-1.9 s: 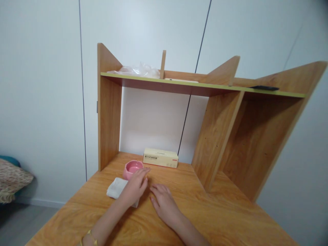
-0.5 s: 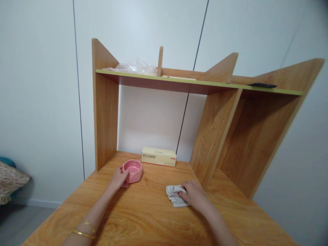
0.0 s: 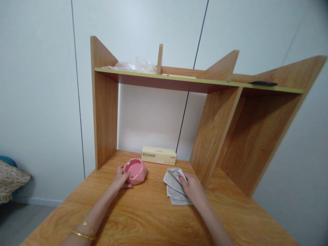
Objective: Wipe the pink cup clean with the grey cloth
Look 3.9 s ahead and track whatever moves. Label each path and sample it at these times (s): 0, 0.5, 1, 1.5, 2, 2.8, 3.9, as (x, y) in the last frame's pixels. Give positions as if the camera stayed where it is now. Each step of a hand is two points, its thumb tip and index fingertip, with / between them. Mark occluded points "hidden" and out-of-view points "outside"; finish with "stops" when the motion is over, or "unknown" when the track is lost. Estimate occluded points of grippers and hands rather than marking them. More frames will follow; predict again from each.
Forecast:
pink faceted cup: (135, 172) (146, 174) (152, 185) (154, 188) stops
grey cloth: (176, 187) (178, 181) (171, 182) (167, 184) stops
left hand: (130, 172)/(125, 167) (142, 176)/(140, 167) (146, 186)/(147, 173) (149, 187)/(149, 176) stops
right hand: (181, 177)/(179, 180) (185, 171)/(183, 170) (176, 177)/(173, 177) (167, 183)/(164, 181) (168, 184)/(163, 178) (166, 187)/(161, 180) (161, 187)/(159, 185)

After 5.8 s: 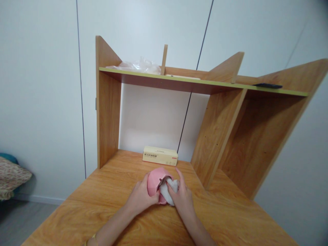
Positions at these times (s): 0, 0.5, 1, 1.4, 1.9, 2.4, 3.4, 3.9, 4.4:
pink faceted cup: hidden (160, 190) (165, 180) (162, 182) (161, 187) (165, 180) (164, 182) (160, 188) (164, 181)

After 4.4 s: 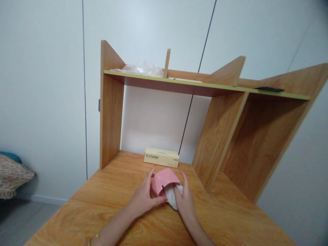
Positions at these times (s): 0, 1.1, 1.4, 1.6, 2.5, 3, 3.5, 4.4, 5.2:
pink faceted cup: (166, 183) (165, 183) (161, 188) (157, 185) (147, 169) (153, 168) (171, 177) (188, 185) (189, 185)
grey cloth: hidden (171, 196) (172, 193) (172, 190) (158, 199) (157, 203) (157, 203) (157, 203) (161, 203)
left hand: (165, 200)/(154, 168) (163, 196)/(156, 171) (158, 193)/(158, 174) (154, 184)/(153, 178) (140, 168)/(140, 177) (148, 170)/(146, 168) (163, 192)/(158, 171) (151, 182)/(147, 194) (150, 176)/(149, 199)

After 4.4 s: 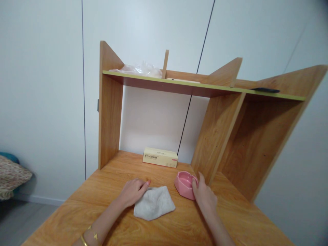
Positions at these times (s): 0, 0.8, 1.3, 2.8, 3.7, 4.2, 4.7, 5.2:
grey cloth: (154, 203) (159, 202) (180, 198) (174, 210) (176, 212) (180, 214) (170, 205) (153, 202)
left hand: (150, 182)/(145, 194) (149, 176)/(148, 198) (156, 206)/(158, 196) (149, 208)/(151, 200) (156, 207)/(153, 207) (165, 216)/(173, 215) (164, 219)/(170, 216) (139, 177)/(142, 180)
right hand: (195, 180)/(198, 174) (140, 215)/(146, 194) (201, 186)/(204, 176) (197, 223)/(194, 220) (200, 218)/(200, 222) (203, 213)/(211, 218) (174, 183)/(177, 177) (144, 190)/(144, 184)

